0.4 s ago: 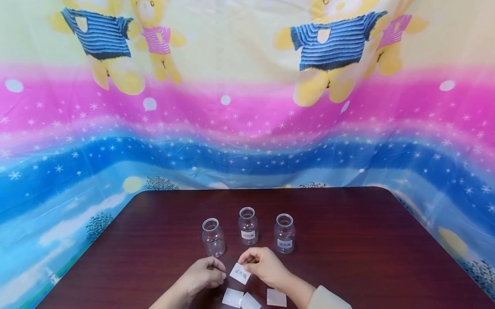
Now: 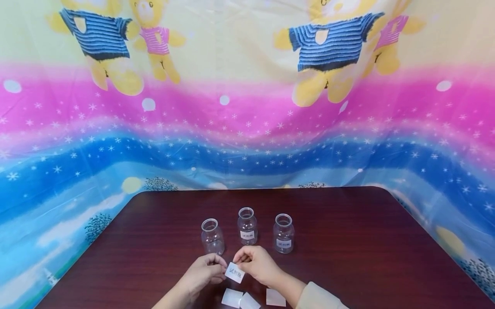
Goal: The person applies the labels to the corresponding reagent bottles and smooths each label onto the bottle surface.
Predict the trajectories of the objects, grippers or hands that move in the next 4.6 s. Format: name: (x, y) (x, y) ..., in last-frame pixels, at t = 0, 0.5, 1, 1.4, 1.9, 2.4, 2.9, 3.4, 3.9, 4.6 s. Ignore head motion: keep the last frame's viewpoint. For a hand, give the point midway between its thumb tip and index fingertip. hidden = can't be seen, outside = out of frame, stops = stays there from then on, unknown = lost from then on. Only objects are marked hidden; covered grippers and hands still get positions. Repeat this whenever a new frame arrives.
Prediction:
white printed label: (235, 273) (232, 269) (223, 265) (221, 261) (216, 257) (214, 253) stops
left hand: (228, 270) (229, 267) (220, 265) (216, 263) (212, 262) (212, 258) (211, 256) (209, 254) (208, 253) (210, 244)
right hand: (239, 266) (236, 264) (234, 260) (229, 260) (225, 258) (223, 253) (222, 250) (223, 249) (225, 246) (221, 239)

